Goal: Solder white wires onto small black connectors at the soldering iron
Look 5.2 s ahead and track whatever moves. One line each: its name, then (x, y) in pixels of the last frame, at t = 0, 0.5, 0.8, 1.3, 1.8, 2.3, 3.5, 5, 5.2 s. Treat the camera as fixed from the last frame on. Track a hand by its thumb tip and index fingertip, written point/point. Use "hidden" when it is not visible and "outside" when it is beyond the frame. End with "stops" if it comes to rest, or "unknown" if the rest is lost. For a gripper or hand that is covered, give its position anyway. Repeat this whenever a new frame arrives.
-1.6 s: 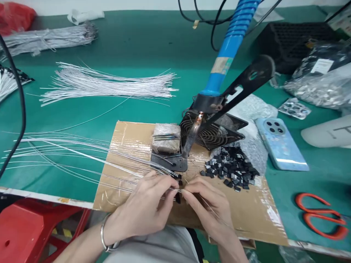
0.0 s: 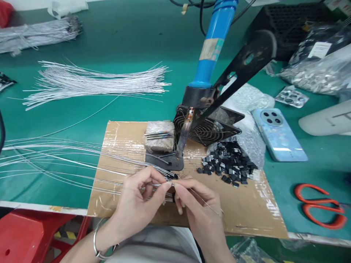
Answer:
small bunch of white wires: (82, 165) (82, 166) (81, 167) (81, 172) (81, 175) (82, 174) (82, 176) (86, 167) (86, 167)
thin solder wire: (202, 199) (202, 196) (203, 197) (206, 198) (203, 198) (204, 196) (227, 187) (211, 205) (211, 205)
small black connector: (200, 171) (200, 171) (200, 171) (200, 171) (200, 171) (200, 171) (200, 171) (177, 182) (178, 182)
left hand: (167, 183)/(165, 191) (168, 185)/(165, 194) (168, 184)/(166, 192) (168, 181)/(167, 190) (168, 180)/(166, 190) (168, 184)/(167, 191) (168, 180)/(170, 183) (171, 184)/(173, 191) (171, 184)/(173, 191)
right hand: (177, 187)/(172, 185) (180, 187)/(176, 193) (180, 186)/(174, 190) (180, 184)/(175, 187) (177, 185)/(173, 182) (179, 185)/(175, 190) (202, 171)/(202, 168) (180, 181)/(178, 182) (180, 181)/(178, 182)

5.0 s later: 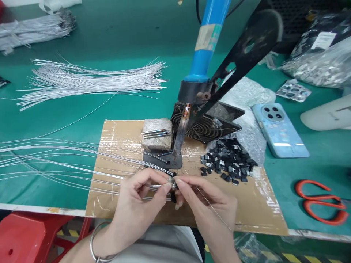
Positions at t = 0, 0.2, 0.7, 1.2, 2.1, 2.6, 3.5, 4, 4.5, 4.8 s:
small bunch of white wires: (80, 169) (80, 168) (80, 169) (81, 168) (86, 159) (87, 158) (86, 157) stops
thin solder wire: (210, 205) (210, 205) (209, 205) (210, 204) (204, 191) stops
small black connector: (175, 182) (176, 182) (176, 182) (176, 179) (175, 161) stops
left hand: (169, 184)/(171, 191) (169, 184)/(171, 191) (169, 184)/(171, 191) (168, 178)/(169, 185) (167, 163)/(168, 168) (170, 160)/(171, 165) stops
right hand: (178, 181)/(176, 181) (178, 181)/(176, 182) (178, 182)/(175, 182) (204, 184)/(197, 187) (188, 173)/(194, 185) (190, 168)/(194, 181) (191, 169)/(194, 181) (188, 169)/(193, 183) stops

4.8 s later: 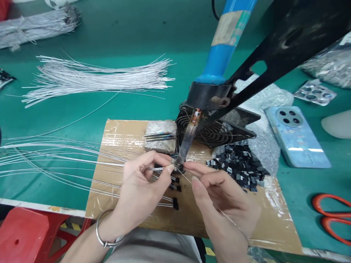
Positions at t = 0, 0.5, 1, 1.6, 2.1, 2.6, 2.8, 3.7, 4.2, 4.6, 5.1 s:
right hand: (191, 179)/(198, 193) (190, 180)/(196, 193) (191, 178)/(196, 191) (189, 179)/(195, 191) (188, 179)/(194, 189) (188, 180)/(193, 191) (188, 180)/(193, 190) (186, 180)/(191, 189) (187, 179)/(191, 188) (186, 179)/(190, 188) (186, 177)/(188, 185)

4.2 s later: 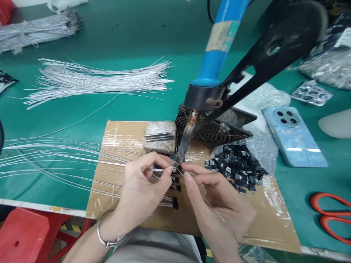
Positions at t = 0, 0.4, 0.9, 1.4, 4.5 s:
left hand: (170, 168)/(172, 173) (171, 169)/(174, 175) (170, 170)/(173, 176) (171, 169)/(173, 175) (123, 171)/(128, 173)

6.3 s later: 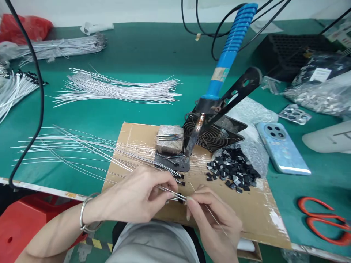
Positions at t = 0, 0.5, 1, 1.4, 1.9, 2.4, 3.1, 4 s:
thin solder wire: (209, 210) (217, 192) (205, 194) (206, 193) (208, 193) (209, 191) (213, 189) (213, 191)
left hand: (171, 196)/(176, 199) (177, 179)/(174, 187) (176, 177)/(176, 183) (178, 177)/(175, 184) (177, 179)/(176, 187) stops
right hand: (189, 199)/(189, 211) (224, 187)/(195, 182) (184, 182)/(179, 181) (186, 182)/(181, 178) (185, 182)/(181, 181) (187, 181)/(183, 185) (188, 178)/(183, 182) (189, 178)/(185, 184)

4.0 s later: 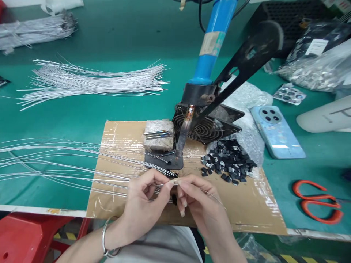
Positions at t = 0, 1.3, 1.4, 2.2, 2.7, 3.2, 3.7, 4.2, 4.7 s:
thin solder wire: (207, 194) (205, 197) (205, 197) (206, 196) (205, 196) (206, 195) (237, 189) (229, 189) (236, 196)
left hand: (169, 182)/(168, 192) (169, 182)/(170, 191) (169, 182)/(170, 191) (169, 183)/(171, 191) (170, 181)/(170, 190) (170, 184)/(170, 194) (168, 180)/(169, 182) stops
right hand: (180, 182)/(177, 188) (179, 185)/(175, 187) (179, 185)/(176, 188) (182, 185)/(178, 188) (182, 184)/(176, 185) (181, 186)/(179, 192) (243, 176)/(214, 176) (205, 167)/(205, 169) (205, 174)/(204, 172)

